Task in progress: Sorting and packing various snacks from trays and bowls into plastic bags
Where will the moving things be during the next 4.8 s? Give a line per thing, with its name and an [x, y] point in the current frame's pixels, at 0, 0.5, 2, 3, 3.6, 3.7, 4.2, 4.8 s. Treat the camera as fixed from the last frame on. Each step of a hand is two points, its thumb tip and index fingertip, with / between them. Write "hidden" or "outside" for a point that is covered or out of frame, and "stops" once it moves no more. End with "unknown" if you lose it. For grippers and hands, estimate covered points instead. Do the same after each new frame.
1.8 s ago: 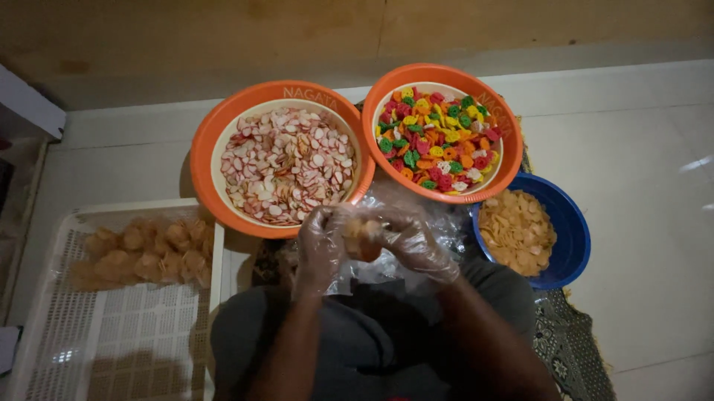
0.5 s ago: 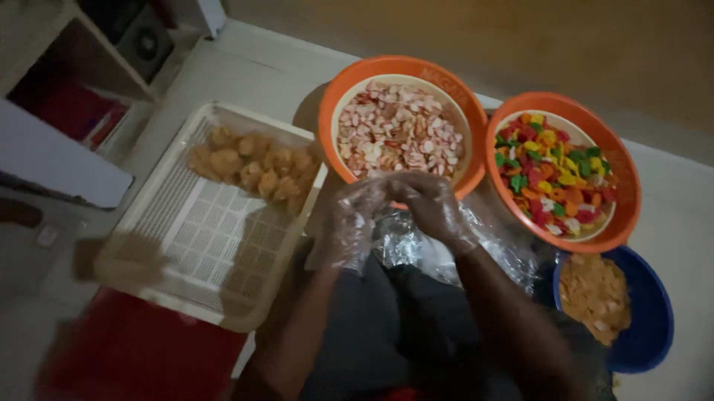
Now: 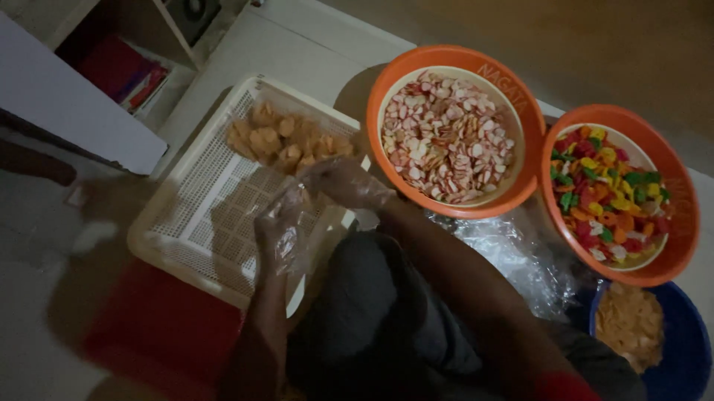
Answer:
clear plastic bag packed with tan crackers: [316, 194] [311, 193] [310, 187] [306, 182] [258, 152] stops
left hand: [300, 205]/[290, 193] [323, 210]/[324, 217] [280, 154]/[272, 151] [268, 148]/[271, 147] [346, 145]/[329, 129] [408, 149]/[393, 131] [496, 207]/[491, 200] [492, 210]/[487, 207]
right hand: [310, 183]/[302, 180] [310, 182]/[302, 175] [278, 137]/[291, 133] [274, 129]/[278, 130] [415, 138]/[411, 132] [464, 155]/[460, 150] [563, 248]/[560, 243] [525, 269]/[531, 256]

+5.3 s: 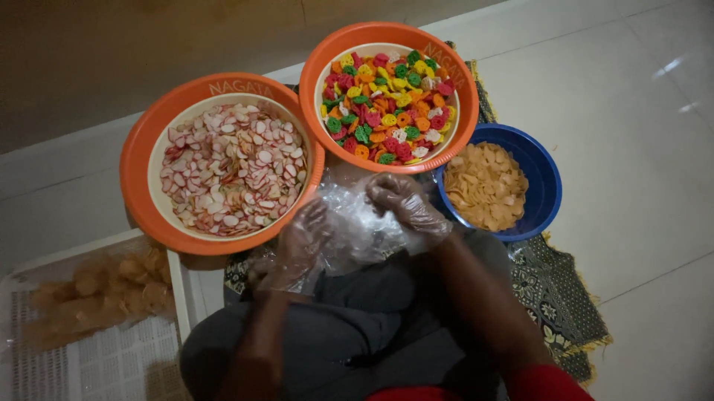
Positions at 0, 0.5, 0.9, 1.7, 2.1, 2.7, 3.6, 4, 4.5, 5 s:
small clear plastic bag: hidden hidden [341, 216] [340, 217] [337, 215] [417, 195] [431, 190] [440, 186] [442, 189] [469, 183]
left hand: [321, 218]/[320, 200] [332, 225]/[328, 215] [339, 230]/[337, 221] [317, 223]/[318, 222] [313, 218]/[313, 220] [380, 188]/[381, 185] [427, 175]/[427, 178] [433, 172]/[439, 182] [438, 177]/[441, 183] [456, 163]/[462, 165]
right hand: [370, 188]/[369, 186] [363, 182]/[359, 178] [349, 205]/[346, 200] [358, 208]/[352, 192] [356, 195]/[356, 201] [462, 167]/[461, 172] [476, 197]/[484, 185] [506, 189]/[510, 183] [516, 180]/[517, 167] [517, 170]/[503, 165]

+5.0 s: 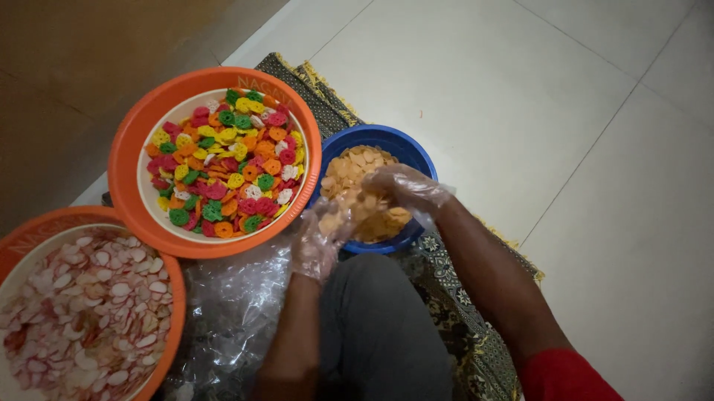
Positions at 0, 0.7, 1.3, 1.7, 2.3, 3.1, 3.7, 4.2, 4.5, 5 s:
left hand: [310, 207]/[325, 197] [309, 212]/[323, 200] [323, 210]/[333, 211] [322, 203]/[330, 203] [303, 212]/[322, 210] [311, 218]/[321, 210] [314, 215]/[328, 207] [314, 217]/[326, 209] [315, 214]/[327, 207] [319, 210]/[334, 204]
right hand: [368, 190]/[356, 186] [370, 187]/[374, 191] [359, 204]/[360, 205] [349, 191]/[358, 198] [366, 182]/[378, 183] [396, 178]/[387, 171] [373, 186]/[370, 177] [366, 177]/[372, 182] [371, 184]/[373, 187] [362, 199]/[356, 184]

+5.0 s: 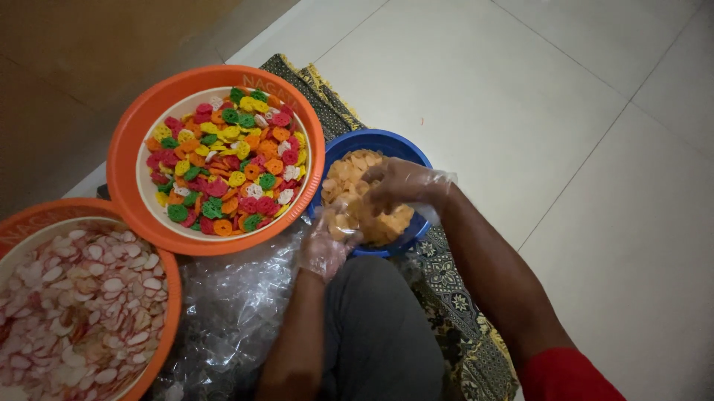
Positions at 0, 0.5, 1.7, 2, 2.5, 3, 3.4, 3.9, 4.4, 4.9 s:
left hand: [320, 212]/[335, 206] [314, 206]/[334, 198] [322, 193]/[339, 210] [329, 196]/[343, 200] [319, 204]/[338, 204] [312, 209]/[333, 205] [311, 202]/[334, 201] [306, 204]/[324, 200] [310, 205]/[332, 204] [312, 206]/[335, 205]
right hand: [366, 202]/[360, 186] [368, 207]/[366, 197] [364, 182]/[365, 167] [344, 205]/[345, 201] [370, 171]/[369, 163] [342, 211]/[361, 195] [372, 207]/[375, 199] [396, 187]/[394, 182] [379, 206]/[379, 205] [366, 199]/[360, 197]

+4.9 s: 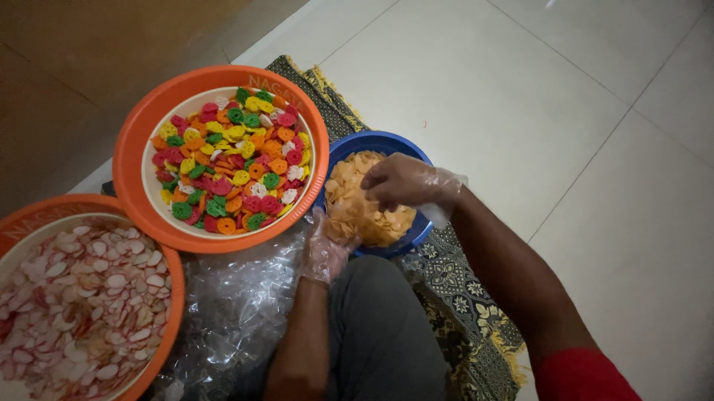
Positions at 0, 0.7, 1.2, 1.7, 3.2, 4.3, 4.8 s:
small clear plastic bag: [347, 218] [346, 217] [336, 222] [339, 223] [352, 209] [357, 204] [354, 199]
left hand: [316, 207]/[338, 206] [327, 206]/[343, 204] [310, 206]/[333, 207] [319, 208]/[335, 207] [339, 207]/[339, 205] [369, 224]/[347, 206] [347, 206]/[333, 201]
right hand: [371, 201]/[365, 198] [351, 213]/[356, 215] [363, 228]/[381, 208] [380, 199]/[377, 200] [377, 193]/[371, 191] [368, 184]/[366, 181] [365, 181]/[361, 179]

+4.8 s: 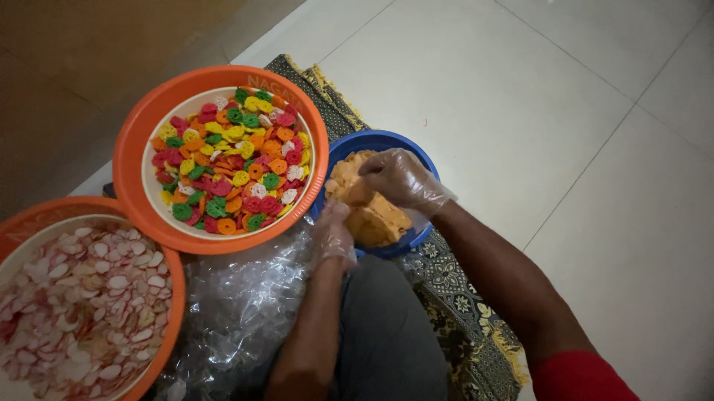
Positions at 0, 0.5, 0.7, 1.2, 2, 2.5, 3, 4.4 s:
small clear plastic bag: [354, 198] [349, 198] [349, 204] [352, 214] [348, 215] [343, 215] [338, 215] [347, 209]
left hand: [346, 206]/[332, 200] [341, 193]/[342, 182] [335, 199]/[338, 196] [338, 204]/[336, 200] [336, 208]/[343, 210] [324, 201]/[330, 198] [327, 209]/[328, 208] [327, 214]/[341, 214]
right hand: [364, 181]/[360, 179] [356, 180]/[353, 171] [364, 192]/[365, 177] [360, 200]/[362, 199] [368, 170]/[362, 158] [356, 235]/[362, 215] [375, 217]/[380, 215] [372, 169]/[375, 167]

